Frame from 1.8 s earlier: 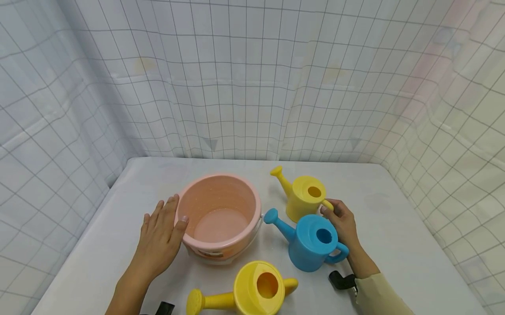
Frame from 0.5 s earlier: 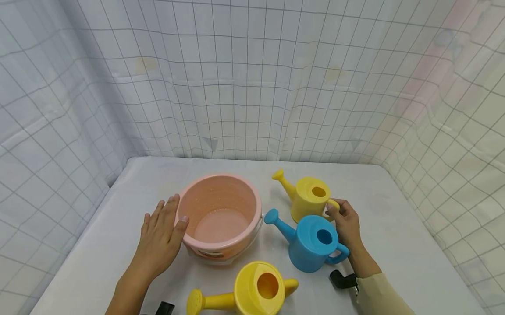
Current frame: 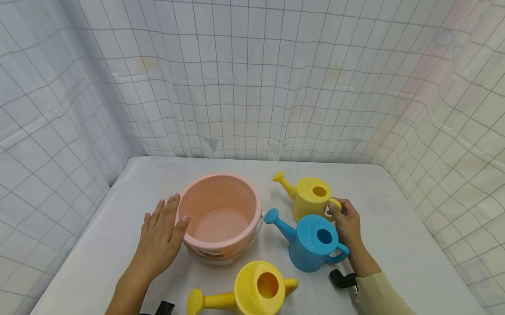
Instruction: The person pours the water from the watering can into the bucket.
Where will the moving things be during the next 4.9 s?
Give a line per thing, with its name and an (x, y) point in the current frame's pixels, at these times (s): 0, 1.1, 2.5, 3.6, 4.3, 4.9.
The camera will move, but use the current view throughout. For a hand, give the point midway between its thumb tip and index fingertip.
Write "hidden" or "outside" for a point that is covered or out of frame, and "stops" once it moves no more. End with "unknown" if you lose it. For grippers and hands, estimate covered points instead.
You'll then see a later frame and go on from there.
yellow plastic watering can: (310, 198) (317, 197) (329, 190) (331, 185) (328, 183) (323, 182)
right hand: (321, 201) (328, 200) (342, 189) (346, 183) (347, 181) (343, 179)

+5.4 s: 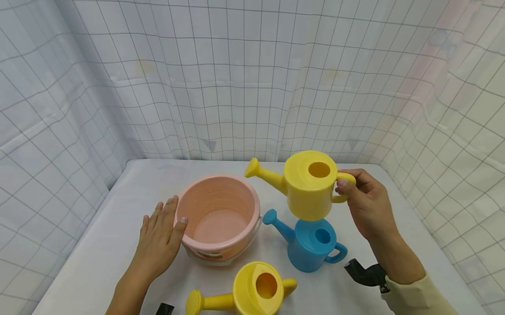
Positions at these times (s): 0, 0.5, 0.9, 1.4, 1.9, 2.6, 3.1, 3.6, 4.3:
yellow plastic watering can: (309, 183) (298, 185) (290, 186) (286, 187) (285, 187) (281, 187) (279, 186) stops
right hand: (329, 179) (318, 178) (308, 176) (300, 174) (295, 172) (286, 171) (283, 170) (280, 168) (278, 168)

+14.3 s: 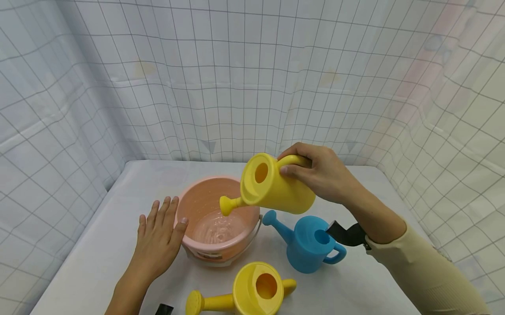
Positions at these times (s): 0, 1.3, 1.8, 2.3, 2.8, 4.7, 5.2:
right hand: (271, 166) (270, 166) (269, 167) (268, 167) (266, 167) (259, 168) (259, 168)

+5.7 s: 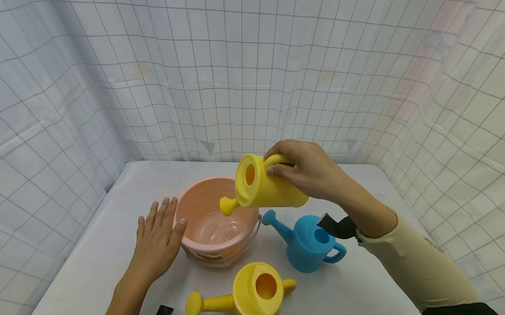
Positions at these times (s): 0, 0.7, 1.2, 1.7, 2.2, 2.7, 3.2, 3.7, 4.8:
yellow plastic watering can: (267, 184) (268, 182) (270, 181) (271, 181) (275, 181) (282, 180) (289, 180) (298, 179) (318, 182)
right hand: (258, 167) (261, 166) (263, 165) (266, 164) (274, 163) (283, 161) (295, 163) (310, 164) (335, 172)

